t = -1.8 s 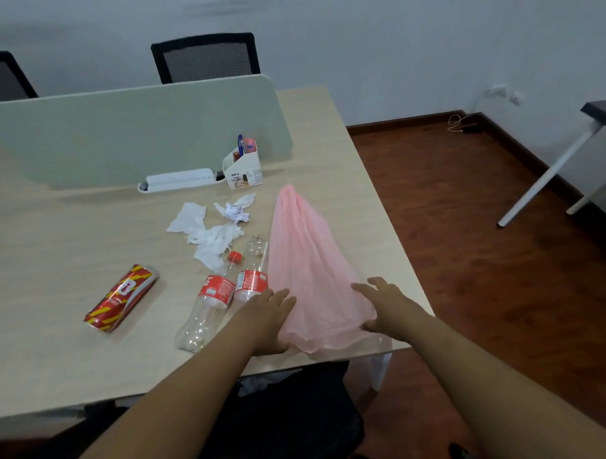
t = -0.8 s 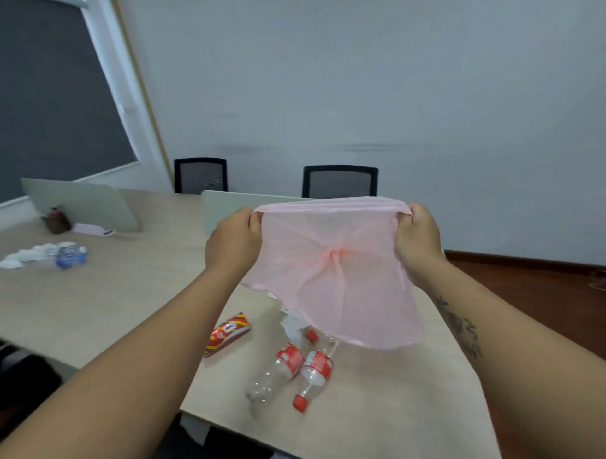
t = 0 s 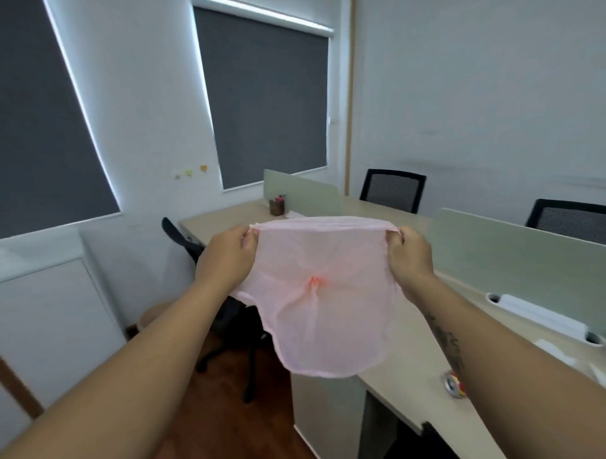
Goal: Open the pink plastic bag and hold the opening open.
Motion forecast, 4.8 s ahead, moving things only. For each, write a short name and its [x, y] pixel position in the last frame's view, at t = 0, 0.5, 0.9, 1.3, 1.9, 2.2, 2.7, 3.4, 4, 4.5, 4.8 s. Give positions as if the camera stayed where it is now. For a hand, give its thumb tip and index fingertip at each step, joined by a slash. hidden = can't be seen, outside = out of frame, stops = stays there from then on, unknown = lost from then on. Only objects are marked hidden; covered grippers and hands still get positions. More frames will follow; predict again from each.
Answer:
pink plastic bag: [324, 289] [292, 262] [338, 235] [364, 213] [373, 216] [373, 228] [389, 247] [377, 244] [372, 250] [364, 231] [363, 251]
left hand: [251, 227]/[245, 250] [253, 218]/[263, 225] [305, 187]/[306, 189] [332, 183]/[341, 179] [366, 207]/[367, 193] [378, 205]/[385, 207] [394, 202]/[402, 203] [388, 202]/[382, 205] [384, 194]/[381, 207] [374, 195]/[364, 208] [374, 211]/[361, 218]
right hand: [396, 232]/[391, 248] [340, 237]/[343, 228] [397, 202]/[390, 201] [408, 192]/[404, 190] [418, 206]/[410, 208] [411, 222]/[418, 230] [442, 248]/[440, 238] [432, 210]/[423, 213] [406, 229]/[410, 239] [422, 231]/[417, 245] [422, 260]/[415, 271]

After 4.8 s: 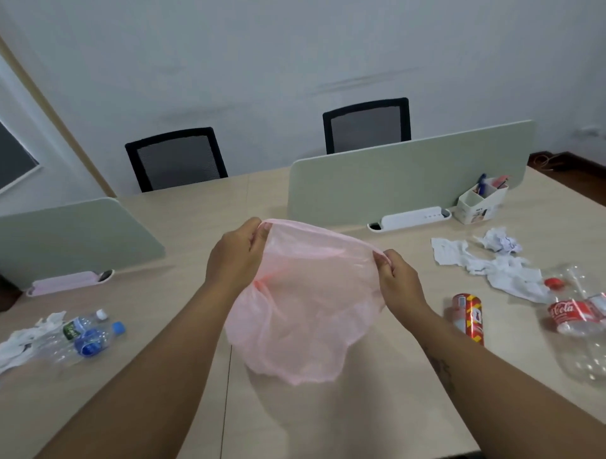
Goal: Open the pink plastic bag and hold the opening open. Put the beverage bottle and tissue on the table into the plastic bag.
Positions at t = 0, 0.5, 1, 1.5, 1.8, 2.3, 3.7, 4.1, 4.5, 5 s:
pink plastic bag: [301, 301] [316, 332] [338, 327] [347, 328] [363, 323] [379, 317] [389, 315] [393, 313] [362, 313] [350, 314]
red and yellow drink can: [468, 319] [468, 319] [445, 297] [334, 308] hidden hidden hidden hidden hidden hidden
clear cola bottle with red label: [574, 324] [574, 324] [574, 324] [574, 324] [591, 296] [515, 301] [401, 306] [401, 306] hidden hidden
clear cola bottle with straw inside: [594, 301] [594, 301] [594, 301] [594, 301] [594, 301] [594, 301] outside [529, 279] [422, 283] [387, 277]
left hand: [266, 221]/[254, 246] [302, 250]/[287, 271] [330, 254]/[318, 274] [338, 256]/[329, 274] [377, 255]/[367, 272] [380, 244]/[369, 261] [410, 253]/[400, 269] [402, 234]/[390, 249] [366, 227]/[358, 248] [343, 224]/[332, 251]
right hand: [379, 253]/[380, 272] [424, 304]/[450, 290] [426, 344]/[427, 300] [410, 340]/[407, 321] [540, 342]/[550, 324] [513, 352]/[508, 302] outside [553, 320]/[540, 291] [443, 307]/[425, 285] [403, 301]/[386, 278]

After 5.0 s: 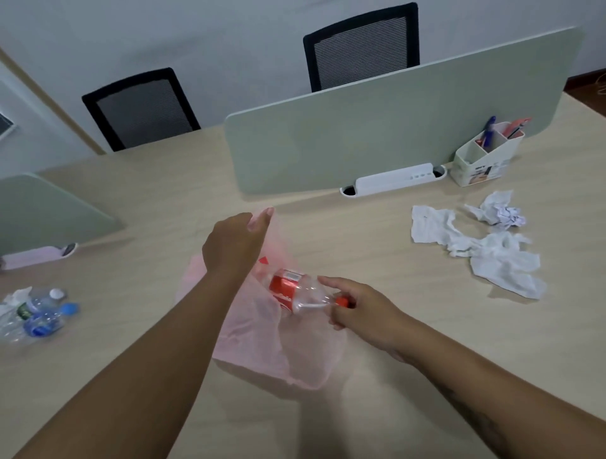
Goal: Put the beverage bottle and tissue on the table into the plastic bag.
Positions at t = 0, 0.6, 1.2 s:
pink plastic bag: [265, 322] [274, 309] [294, 305]
large white tissue: [481, 251] [481, 251] [447, 247]
left hand: [264, 206]/[249, 242] [301, 220]/[296, 249] [320, 225]/[312, 252]
right hand: [329, 308]/[316, 276] [455, 264]/[492, 226] [433, 254]/[438, 257]

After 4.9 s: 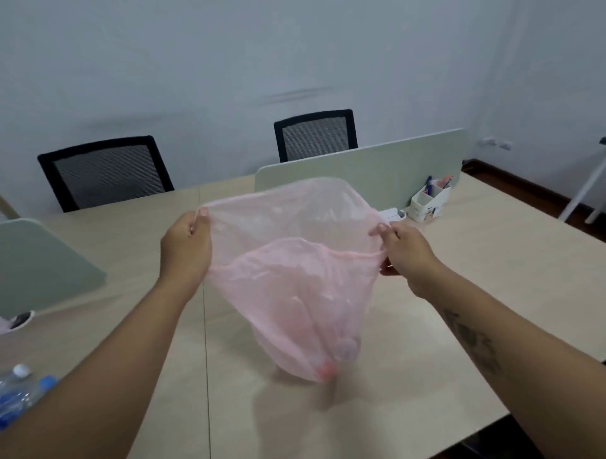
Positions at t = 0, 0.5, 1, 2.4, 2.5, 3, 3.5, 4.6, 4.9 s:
pink plastic bag: [298, 279] [305, 302] [338, 314] [406, 385] [413, 391] [424, 390] [394, 373] [451, 369] [456, 372]
black mesh office chair: [569, 418] [569, 418] [569, 418] outside outside outside stops
wide crumpled white tissue: hidden hidden hidden outside outside outside outside outside [527, 456]
left hand: [197, 207]/[210, 229] [215, 237]/[216, 260] [266, 248]/[270, 268] [432, 337]/[421, 348] [443, 339]/[428, 350] [446, 340]/[429, 356] [366, 334]/[360, 356] [456, 364]/[450, 389] [460, 362]/[439, 374]
right hand: [387, 222]/[372, 232] [315, 305]/[333, 264] [357, 407]/[345, 350] outside outside outside [415, 373]/[415, 364] outside/[517, 420] outside/[486, 433]

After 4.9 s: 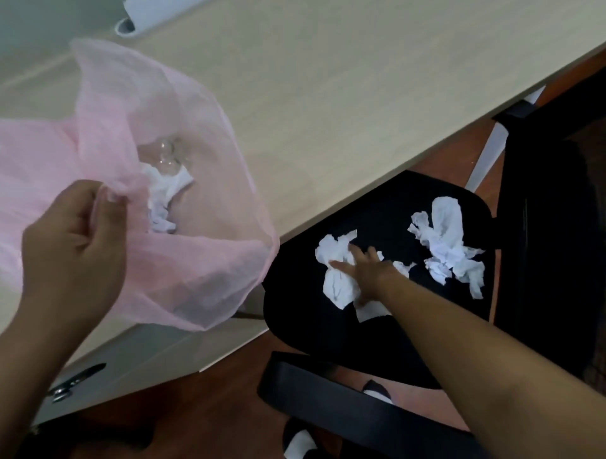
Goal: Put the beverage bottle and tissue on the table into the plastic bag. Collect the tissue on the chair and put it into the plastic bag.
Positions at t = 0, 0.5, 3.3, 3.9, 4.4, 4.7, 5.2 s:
pink plastic bag: [147, 199] [103, 197] hidden [13, 191] outside outside outside
wide crumpled white tissue: [352, 274] [379, 291] [195, 186] [195, 186] hidden hidden hidden
twisted crumpled white tissue: [449, 246] [449, 246] [437, 249] [236, 62] hidden hidden hidden
left hand: [110, 179]/[124, 208] [117, 187]/[130, 225] unknown
right hand: [360, 305]/[334, 259] [378, 289]/[375, 270] [441, 263]/[439, 245] [299, 126]/[281, 100] [196, 142]/[262, 95] outside unknown

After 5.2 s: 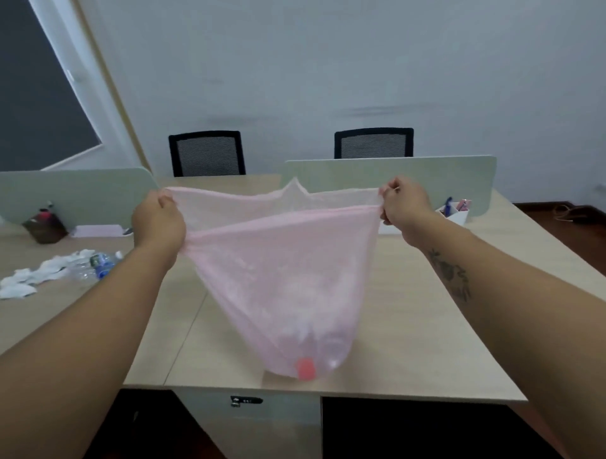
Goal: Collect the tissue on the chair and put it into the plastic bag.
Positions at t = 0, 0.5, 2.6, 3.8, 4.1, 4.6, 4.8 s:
pink plastic bag: [284, 274] [240, 254] [316, 320] [314, 333] [325, 332] [314, 319] [311, 309]
black mesh office chair: hidden hidden outside outside outside [478, 458] [464, 446]
left hand: [164, 193]/[176, 205] [155, 177]/[170, 183] [332, 241]/[330, 247] [321, 248]/[319, 260] [338, 251]/[332, 266] [317, 232]/[315, 244] [310, 227]/[309, 240]
right hand: [384, 192]/[379, 199] [349, 199]/[343, 205] outside outside outside [516, 441]/outside [490, 416]/[496, 455]

